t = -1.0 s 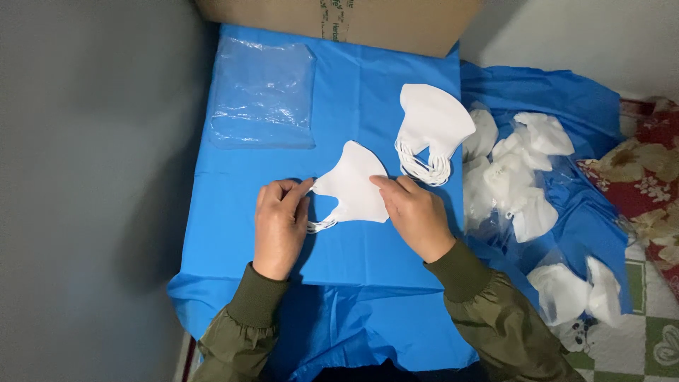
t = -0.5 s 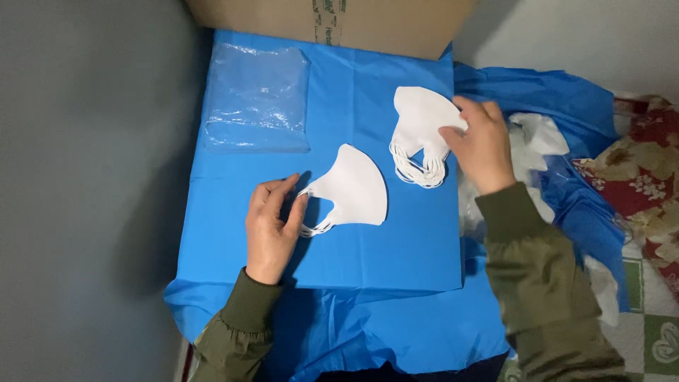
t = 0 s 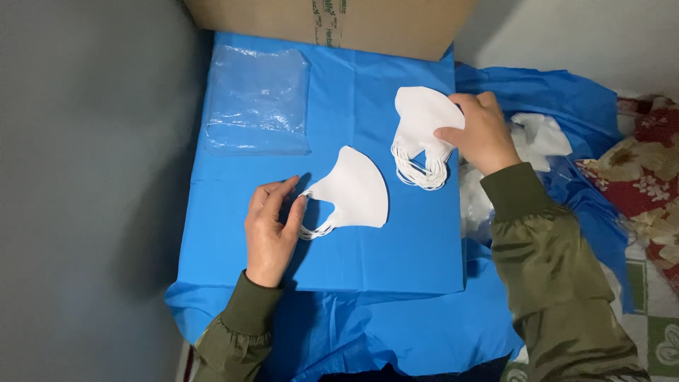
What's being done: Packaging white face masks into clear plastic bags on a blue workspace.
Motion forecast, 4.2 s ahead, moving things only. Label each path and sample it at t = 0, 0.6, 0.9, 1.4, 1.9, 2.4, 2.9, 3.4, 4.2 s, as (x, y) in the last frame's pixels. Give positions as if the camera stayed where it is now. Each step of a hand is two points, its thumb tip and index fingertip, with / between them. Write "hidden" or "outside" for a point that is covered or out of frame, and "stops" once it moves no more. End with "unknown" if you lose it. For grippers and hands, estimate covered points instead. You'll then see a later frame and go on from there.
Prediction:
white face mask: (428, 120) (415, 126) (363, 184) (353, 188) stops
left hand: (301, 196)/(297, 178) (313, 208)/(297, 172) (327, 232)/(296, 169) (299, 202)/(302, 181) (296, 211)/(308, 185) (299, 199)/(293, 176) (299, 197)/(294, 175) (292, 194)/(289, 177) (304, 199)/(298, 175)
right hand: (439, 131)/(453, 99) (443, 133)/(443, 128) (405, 190)/(402, 178) (387, 192)/(381, 169) (380, 195)/(369, 184) (433, 147)/(432, 130) (438, 133)/(451, 98) (440, 132)/(452, 96) (443, 148)/(440, 88)

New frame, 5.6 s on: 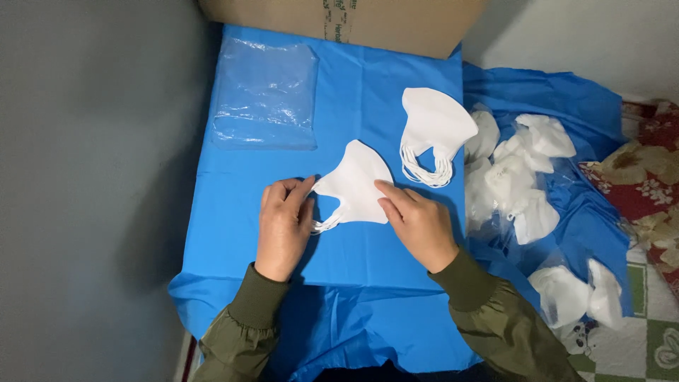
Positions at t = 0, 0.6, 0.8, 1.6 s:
left hand: (307, 200)/(311, 179) (289, 184)/(296, 169) (281, 184)/(295, 170) (286, 187)/(295, 170)
right hand: (382, 200)/(378, 185) (447, 132)/(465, 95) (443, 134)/(461, 99) (446, 135)/(459, 93)

